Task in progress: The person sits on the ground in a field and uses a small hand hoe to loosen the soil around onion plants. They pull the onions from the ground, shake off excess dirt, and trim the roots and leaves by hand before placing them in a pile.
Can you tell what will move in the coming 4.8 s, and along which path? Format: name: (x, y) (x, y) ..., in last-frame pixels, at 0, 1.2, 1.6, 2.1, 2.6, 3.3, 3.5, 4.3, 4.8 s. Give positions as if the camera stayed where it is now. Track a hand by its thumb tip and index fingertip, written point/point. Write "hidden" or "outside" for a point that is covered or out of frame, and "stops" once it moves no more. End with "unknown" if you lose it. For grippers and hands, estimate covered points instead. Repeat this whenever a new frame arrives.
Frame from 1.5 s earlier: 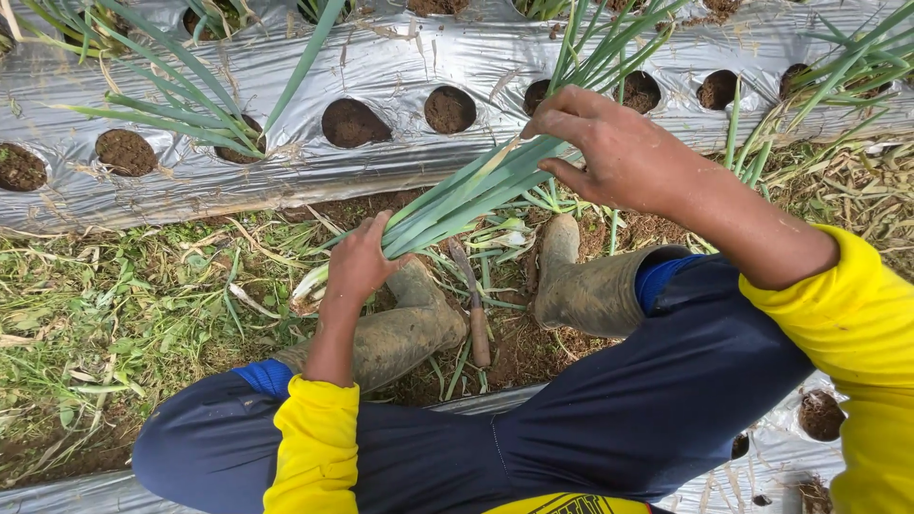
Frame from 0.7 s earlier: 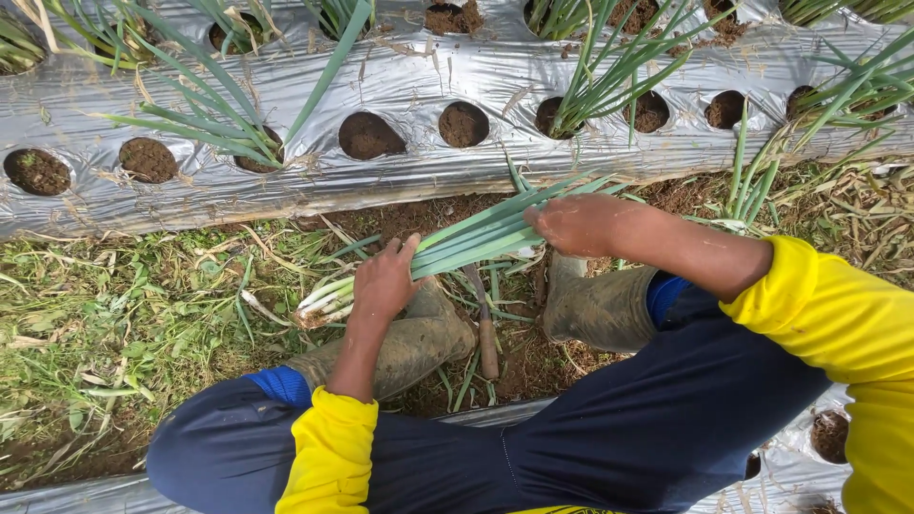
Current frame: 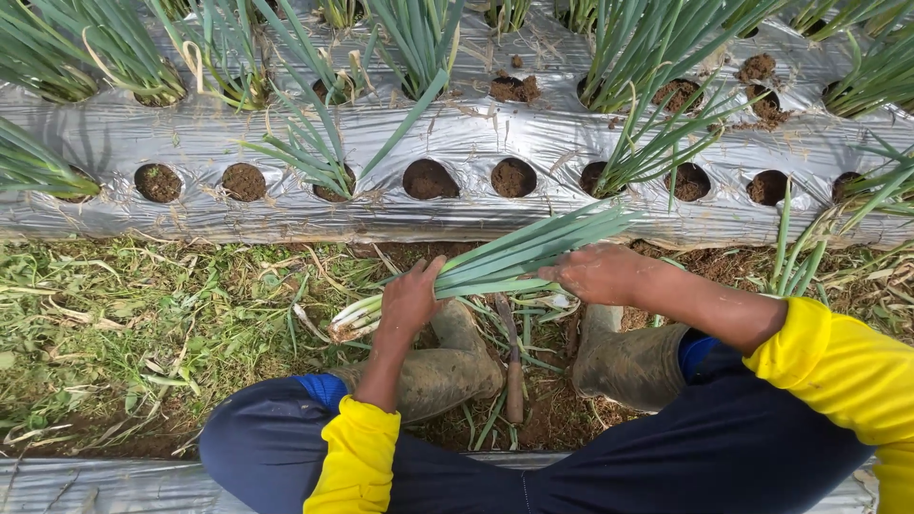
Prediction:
bunch of green onions: (478, 270) (493, 275) (499, 276) (497, 277) (493, 278) (493, 280) (499, 297) (503, 298) (508, 288)
left hand: (443, 299)/(443, 257) (419, 281)/(436, 250) (427, 280)/(440, 256) (430, 280)/(442, 257) (426, 287)/(440, 260) (427, 285)/(445, 259) (430, 281)/(451, 264) (438, 281)/(456, 266) (424, 281)/(449, 260)
right hand: (557, 274)/(542, 272) (619, 204)/(602, 201) (604, 242)/(601, 233) (593, 242)/(594, 247) (590, 255)/(594, 258) (599, 220)/(590, 220) (596, 219)/(591, 213) (575, 254)/(572, 255) (615, 208)/(614, 210)

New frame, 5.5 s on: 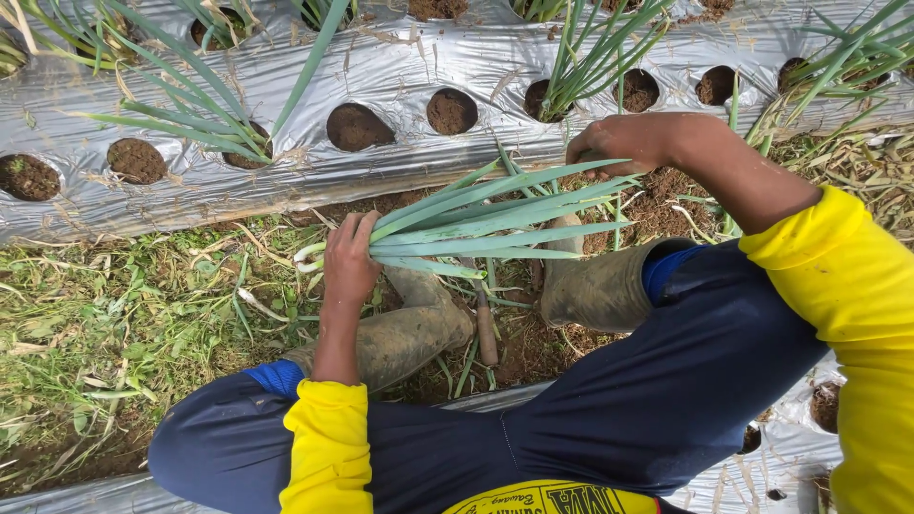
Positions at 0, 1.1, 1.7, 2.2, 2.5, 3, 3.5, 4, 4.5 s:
bunch of green onions: (454, 226) (433, 195) (431, 205) (428, 206) (430, 207) (433, 205) (426, 196) (339, 183) (424, 191)
left hand: (375, 245)/(377, 215) (366, 256)/(360, 212) (369, 258)/(365, 216) (370, 256)/(366, 217) (374, 257)/(368, 217) (377, 259)/(369, 216) (379, 257)/(363, 213) (404, 239)/(370, 210) (448, 241)/(419, 222)
right hand: (581, 162)/(573, 162) (585, 164)/(577, 178) (545, 194)/(538, 200) (533, 207)/(530, 202) (532, 198)/(527, 203) (542, 194)/(546, 202) (560, 170)/(559, 191) (512, 214)/(502, 217) (481, 215)/(493, 225)

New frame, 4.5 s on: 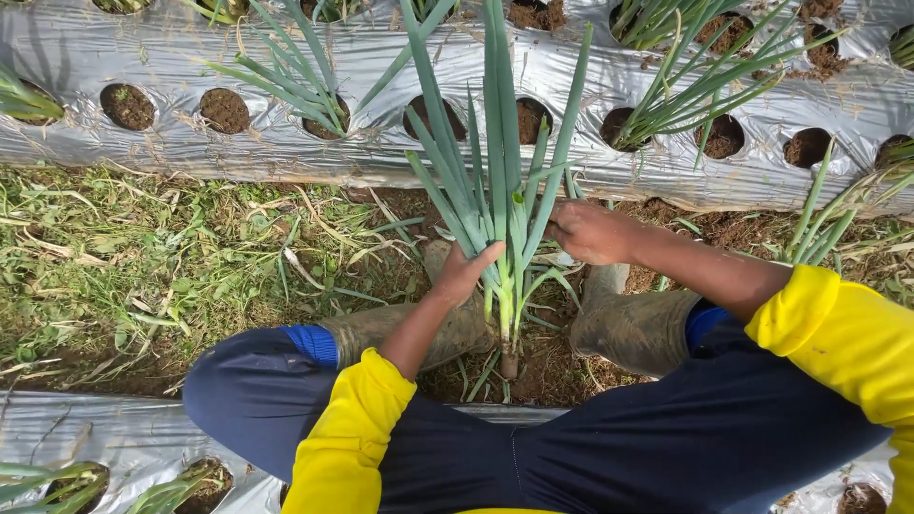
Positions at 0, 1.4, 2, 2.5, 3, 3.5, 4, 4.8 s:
bunch of green onions: (493, 193) (505, 230) (476, 226) (483, 236) stops
left hand: (508, 246)/(479, 221) (474, 249)/(474, 208) (440, 248)/(451, 206) (446, 254)/(461, 216) (448, 255)/(462, 217) (452, 256)/(464, 219) stops
right hand: (547, 228)/(556, 240) (552, 229)/(547, 226) (641, 172)/(644, 181) (586, 217)/(598, 204) (591, 222)/(604, 238) (578, 227)/(597, 232) (571, 213)/(589, 215) (575, 199)/(578, 197)

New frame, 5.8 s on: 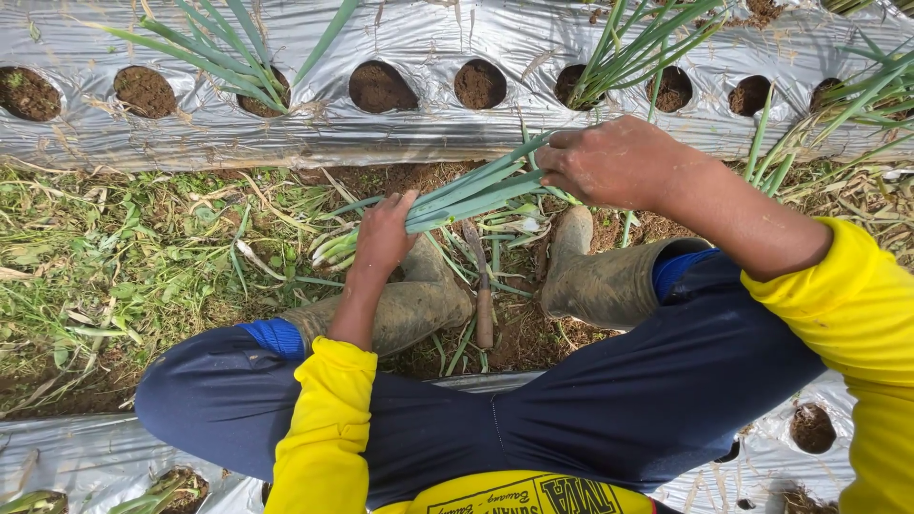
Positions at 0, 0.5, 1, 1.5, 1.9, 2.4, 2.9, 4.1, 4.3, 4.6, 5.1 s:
bunch of green onions: (443, 204) (441, 203) (441, 203) (438, 209) (445, 204) (448, 207) (341, 146) (362, 134) (316, 153) (175, 183) (176, 163)
left hand: (415, 227)/(416, 188) (414, 227)/(416, 187) (415, 227)/(418, 187) (412, 239)/(415, 199) (419, 241)/(415, 193) (417, 242)/(415, 196) (380, 200)/(352, 166) (422, 192)/(428, 179) (402, 199)/(405, 174) (332, 187)/(320, 170) (361, 193)/(311, 172)
right hand: (544, 173)/(552, 162) (554, 174)/(558, 177) (539, 173)/(544, 178) (600, 113)/(590, 116) (567, 152)/(570, 160) (565, 158)/(585, 162) (601, 170)/(597, 167) (402, 200)/(404, 203) (402, 212)/(416, 172) (416, 236)/(401, 221) (398, 227)/(399, 219)

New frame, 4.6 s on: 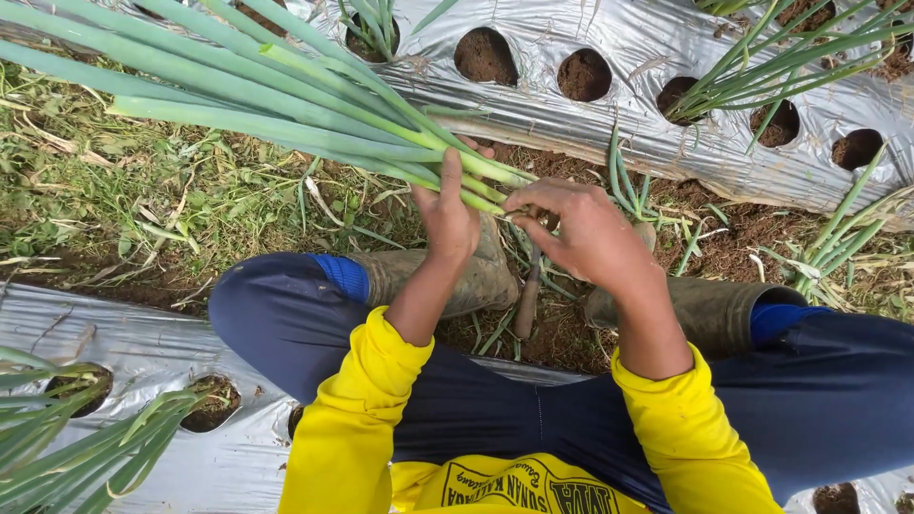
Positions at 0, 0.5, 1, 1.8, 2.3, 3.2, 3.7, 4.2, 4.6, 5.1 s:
bunch of green onions: (314, 111) (314, 93) (323, 103) (322, 108) (323, 109) (322, 105) (388, 90) (421, 90) (396, 84) (389, 93)
left hand: (450, 152)/(440, 133) (470, 164)/(427, 133) (471, 169)/(422, 135) (473, 174)/(431, 144) (469, 177)/(432, 148) (456, 168)/(422, 133) (465, 165)/(457, 135) (489, 164)/(443, 133) (486, 164)/(446, 133) (490, 171)/(454, 141)
right hand: (527, 220)/(514, 202) (503, 207)/(504, 199) (533, 197)/(529, 182) (526, 202)/(524, 197) (536, 218)/(526, 202) (593, 207)/(594, 181) (593, 196)/(597, 186) (530, 194)/(539, 178) (509, 204)/(515, 188) (522, 195)/(519, 194)

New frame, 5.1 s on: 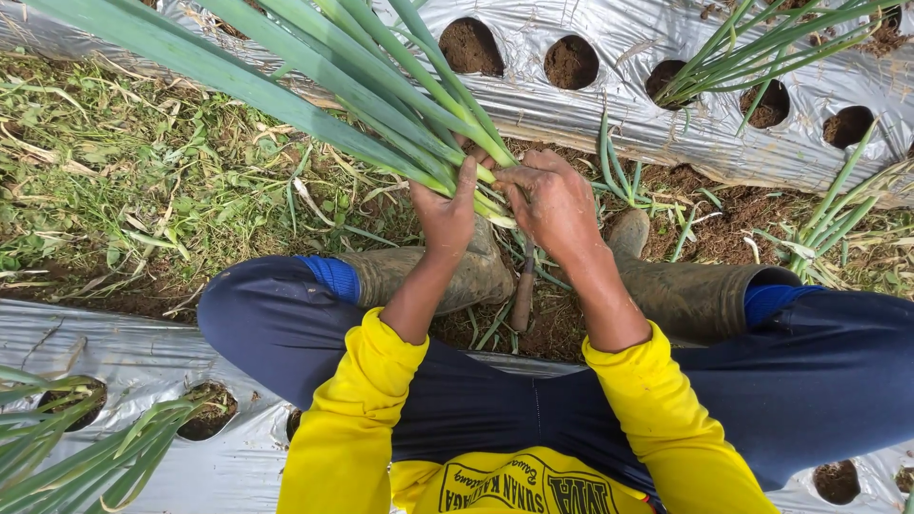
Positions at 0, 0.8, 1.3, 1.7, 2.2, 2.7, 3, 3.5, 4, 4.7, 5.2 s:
bunch of green onions: (364, 86) (411, 103) (426, 106) (360, 108) (346, 113) (347, 114) (328, 135) (292, 148) (351, 111) (376, 107) (333, 121)
single onion leaf: hidden hidden hidden hidden hidden hidden (492, 146) (673, 86) (618, 184) stops
left hand: (474, 161)/(435, 132) (466, 160)/(471, 121) (488, 165)/(471, 124) (441, 156)/(463, 128) (431, 159)/(443, 113) (453, 162)/(490, 131) (433, 158)/(451, 117) (365, 151)/(378, 140) (420, 141)/(440, 133) (461, 154)/(462, 142) (448, 150)/(451, 133)
right hand: (507, 184)/(504, 183) (514, 200)/(506, 187) (501, 197)/(505, 177) (492, 189)/(494, 182) (503, 187)/(504, 180) (503, 182)/(500, 175) (525, 166)/(519, 153) (655, 111)/(664, 108) (510, 206)/(502, 191) (498, 206)/(492, 190) (499, 190)/(500, 182)

